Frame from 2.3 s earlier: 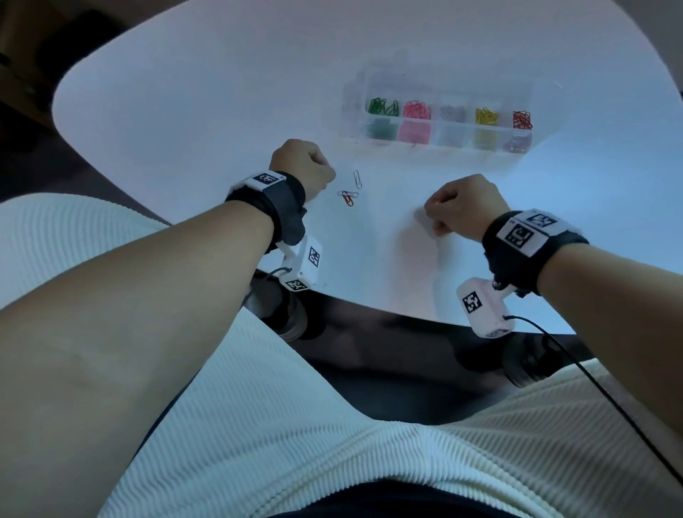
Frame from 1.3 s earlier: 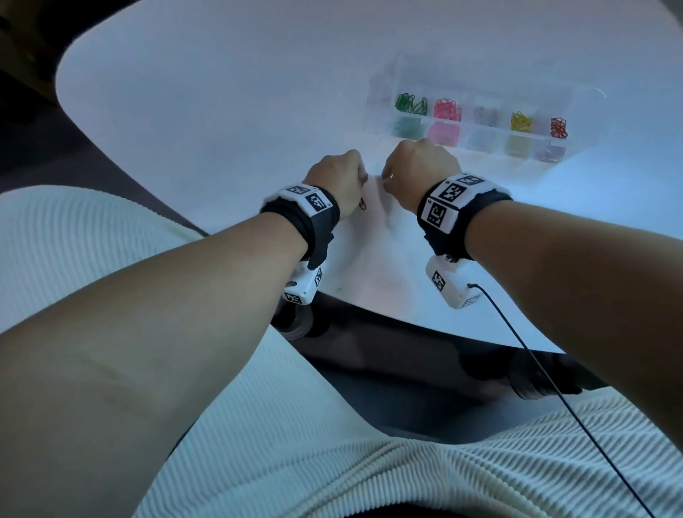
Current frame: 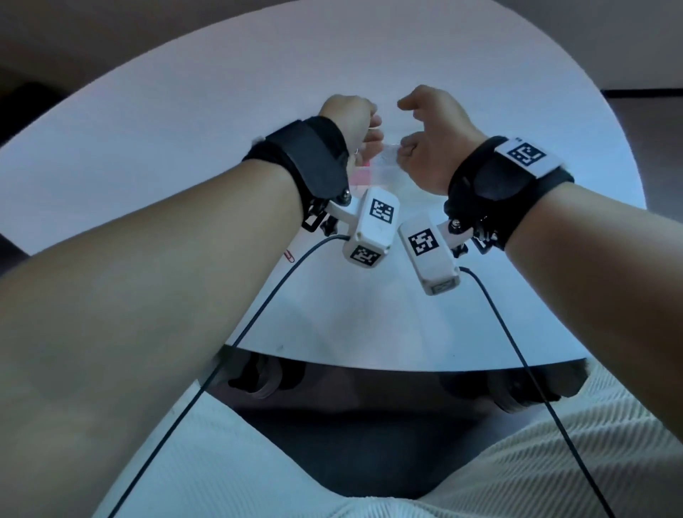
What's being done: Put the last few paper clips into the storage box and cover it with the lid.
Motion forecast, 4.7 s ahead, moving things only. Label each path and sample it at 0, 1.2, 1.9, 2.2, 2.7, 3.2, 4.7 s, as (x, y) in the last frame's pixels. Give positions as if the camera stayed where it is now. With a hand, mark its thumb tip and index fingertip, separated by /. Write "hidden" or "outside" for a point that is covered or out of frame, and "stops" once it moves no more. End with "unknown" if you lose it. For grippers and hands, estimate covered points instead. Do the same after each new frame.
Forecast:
clear plastic storage box with lid: (384, 166) (384, 166) (384, 166) (384, 166) (384, 189) (396, 197) (402, 196)
left hand: (370, 113)/(377, 119) (287, 153)/(282, 141) (298, 161)/(293, 148) (298, 165)/(294, 151) (290, 179)/(287, 167) (300, 155)/(304, 165) (336, 215)/(347, 200)
right hand: (397, 109)/(398, 118) (315, 254)/(304, 259) (432, 270)/(423, 248) (432, 252)/(427, 239) (466, 186)/(460, 178) (499, 162)/(481, 174) (476, 208)/(471, 209)

